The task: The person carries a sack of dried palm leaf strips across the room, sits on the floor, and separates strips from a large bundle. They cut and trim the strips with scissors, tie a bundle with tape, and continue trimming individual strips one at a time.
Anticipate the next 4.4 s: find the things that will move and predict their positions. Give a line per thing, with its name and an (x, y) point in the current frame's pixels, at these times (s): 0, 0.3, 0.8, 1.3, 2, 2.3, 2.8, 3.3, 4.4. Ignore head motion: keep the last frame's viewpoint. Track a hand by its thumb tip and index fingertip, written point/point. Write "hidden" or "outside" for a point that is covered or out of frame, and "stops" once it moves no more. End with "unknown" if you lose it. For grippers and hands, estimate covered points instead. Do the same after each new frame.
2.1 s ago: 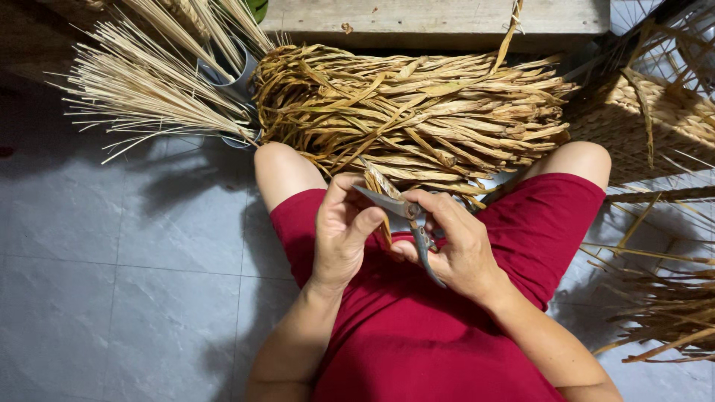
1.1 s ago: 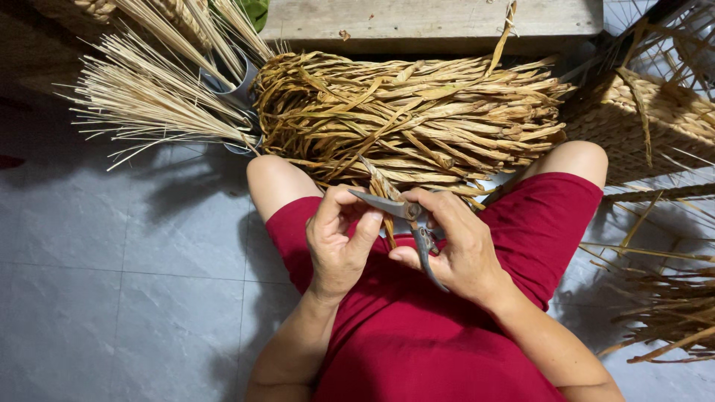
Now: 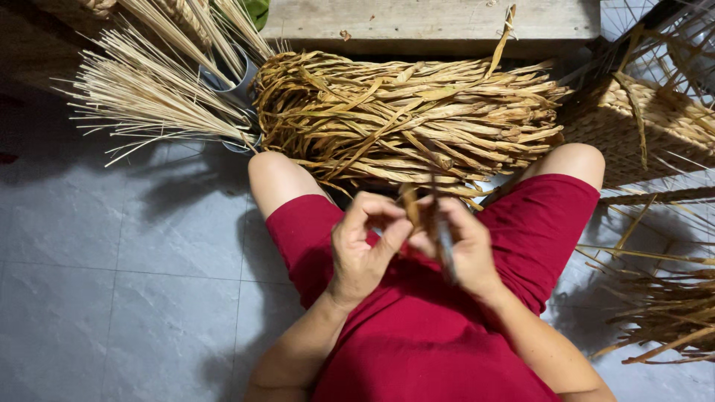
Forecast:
metal scissors: (440, 227) (564, 212) (687, 260) (503, 185) (424, 202) (419, 199) (426, 205) (438, 197) (433, 219)
dried palm leaf strip: (410, 207) (502, 235) (489, 212) (401, 199) (375, 194) (371, 200) (375, 203) (383, 199) (375, 183)
left hand: (401, 225)/(395, 223) (440, 241)/(472, 245) (268, 169)/(278, 154) (352, 188)/(364, 188) (372, 218)/(377, 202) (371, 219)/(374, 208) (377, 218)/(373, 213) (379, 225)/(389, 212) (323, 59)/(289, 21)
right hand: (413, 238)/(422, 202) (563, 219)/(588, 192) (679, 215)/(714, 193) (484, 216)/(497, 167) (423, 241)/(411, 193) (419, 242)/(416, 193) (422, 244)/(423, 198) (431, 235)/(436, 187) (433, 224)/(422, 204)

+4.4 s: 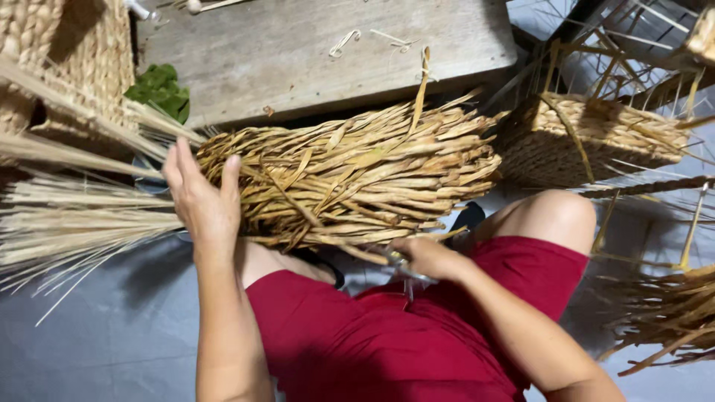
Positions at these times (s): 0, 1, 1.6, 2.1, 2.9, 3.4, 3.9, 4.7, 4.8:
metal scissors: (400, 265) (372, 272) (371, 274) (371, 270) (372, 272) (387, 266) (404, 273) outside (464, 24)
dried palm leaf strip: (335, 240) (352, 276) (346, 276) (350, 274) (346, 273) (354, 268) (360, 297) outside (256, 21)
curled white fiber scrap: (344, 42) (407, 41) (423, 60) (557, 155) hidden hidden hidden hidden hidden
short white splinter: hidden (401, 34) (401, 34) (401, 34) (426, 51) hidden hidden hidden hidden
left hand: (238, 155)/(191, 132) (410, 52)/(411, 45) (421, 75)/(423, 74) (529, 107)/(528, 65) (420, 61)/(419, 65) (340, 209)/(339, 191) (349, 304)/(347, 295) (192, 51)/(156, 16) (261, 75)/(257, 64)
right hand: (400, 270)/(386, 251) (381, 281)/(374, 272) (380, 283)/(372, 269) (383, 280)/(369, 262) (379, 278)/(366, 263) (392, 277)/(378, 261) (417, 298)/(396, 267) (489, 20)/outside (473, 62)/(471, 26)

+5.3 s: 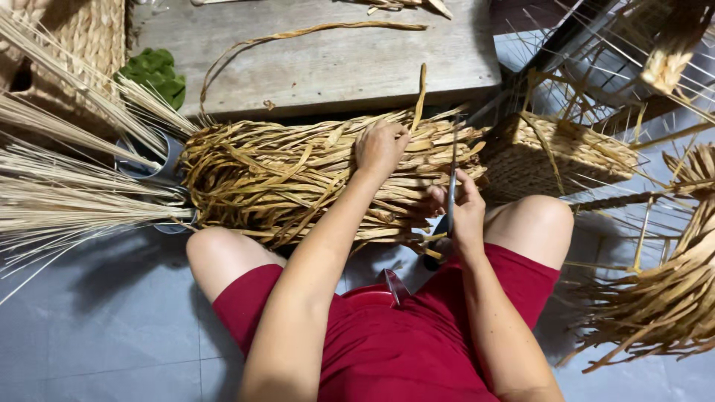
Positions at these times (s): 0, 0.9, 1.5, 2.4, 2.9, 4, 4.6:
metal scissors: (452, 184) (424, 275) (414, 261) (412, 289) (393, 293) (397, 284) (409, 264)
dried palm leaf strip: (411, 128) (398, 272) (263, 322) (344, 356) (333, 359) (335, 353) (328, 340)
left hand: (410, 135)/(405, 132) (377, 272)/(385, 257) (154, 280)/(164, 269) (336, 262)/(346, 261) (358, 277)/(360, 279) (359, 283)/(367, 279) (315, 269)/(316, 260)
right hand: (435, 192)/(448, 172) (399, 299)/(402, 267) (417, 274)/(414, 250) (394, 320)/(399, 269) (387, 322)/(385, 287) (389, 324)/(387, 277) (401, 292)/(398, 271)

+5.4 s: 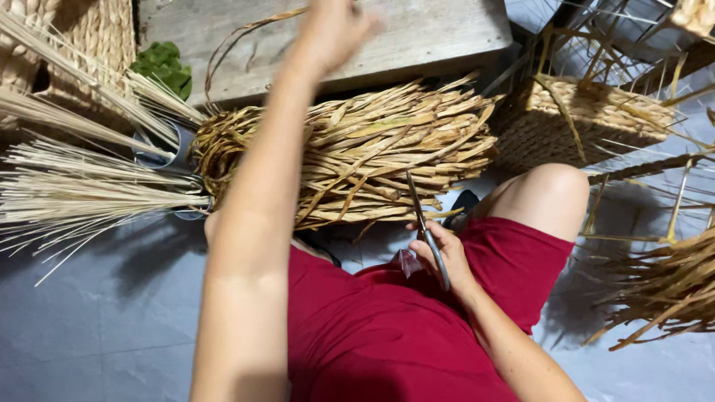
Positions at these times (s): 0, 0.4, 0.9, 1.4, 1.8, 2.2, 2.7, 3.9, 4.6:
metal scissors: (422, 226) (422, 228) (430, 224) (407, 250) (407, 251) (402, 256) (363, 258) (389, 259) (395, 248)
dried palm leaf strip: (292, 136) (270, 48) stops
dried palm leaf strip: (363, 133) (379, 127) (369, 162) (332, 246) (313, 269) (325, 278) (206, 336) (328, 390) (309, 399)
right hand: (411, 244)/(410, 229) (410, 245)/(409, 232) (416, 241)/(414, 224) (399, 288)/(395, 243) (396, 289)/(397, 250) (378, 295)/(382, 250) (376, 278)/(362, 250) (381, 295)/(380, 253) (388, 270)/(385, 258)

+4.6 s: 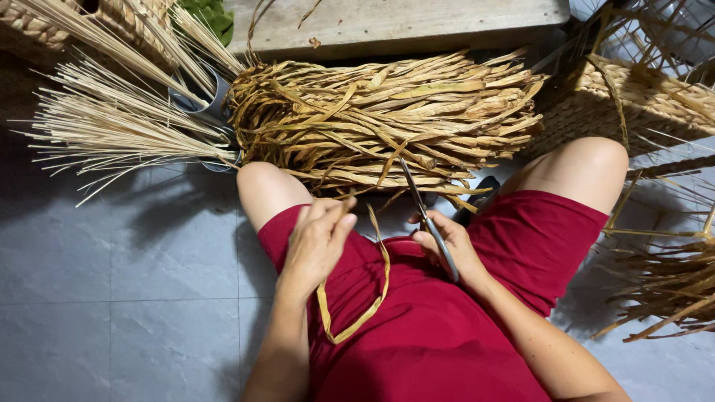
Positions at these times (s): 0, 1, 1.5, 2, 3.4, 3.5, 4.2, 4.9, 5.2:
metal scissors: (425, 216) (480, 185) (482, 175) (480, 177) (424, 220) (415, 222) (437, 210) (434, 210) (431, 212)
dried palm leaf strip: (341, 337) (353, 330) (156, 90) hidden hidden hidden hidden hidden hidden
dried palm leaf strip: hidden hidden hidden hidden (409, 184) (406, 188) (371, 204) stops
left hand: (351, 216)/(352, 200) (390, 229)/(394, 223) (128, 69)/(130, 45) unknown
right hand: (416, 236)/(413, 225) (452, 200)/(462, 173) (457, 189)/(465, 171) (456, 189)/(464, 173) (410, 236)/(415, 206) (407, 240)/(410, 212) (428, 245)/(422, 201) (427, 247)/(424, 214) (414, 245)/(413, 207)

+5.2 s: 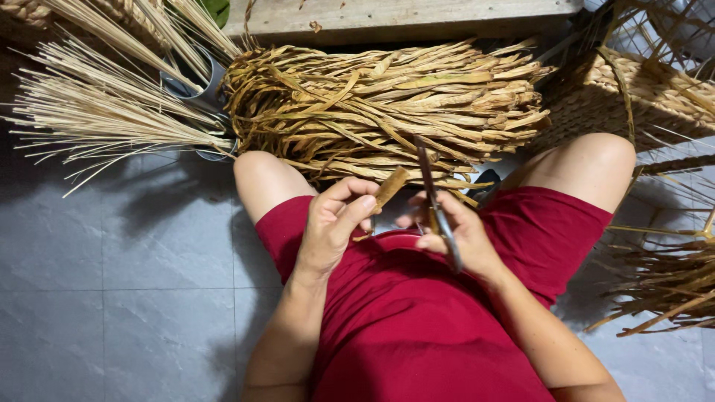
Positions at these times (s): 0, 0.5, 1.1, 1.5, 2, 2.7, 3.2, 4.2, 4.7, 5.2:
metal scissors: (435, 209) (396, 223) (392, 271) (370, 292) (429, 211) (421, 205) (430, 194) (434, 188) (432, 187) (436, 182)
dried palm leaf strip: (374, 207) (322, 232) (359, 304) (358, 309) (349, 291) (321, 297) (339, 267) outside stops
left hand: (370, 201)/(378, 194) (252, 209)/(250, 195) (379, 207)/(394, 201) (362, 186)/(375, 176) (342, 190)/(349, 179) (366, 219)/(365, 207) (283, 174)/(286, 156) outside (389, 67)/(389, 63) (391, 68)/(386, 65)
right hand: (416, 243)/(416, 203) (400, 240)/(392, 213) (398, 266)/(390, 245) (383, 290)/(365, 271) (409, 246)/(417, 198) (412, 235)/(411, 207) (419, 214)/(420, 197) (423, 205)/(424, 190) stops

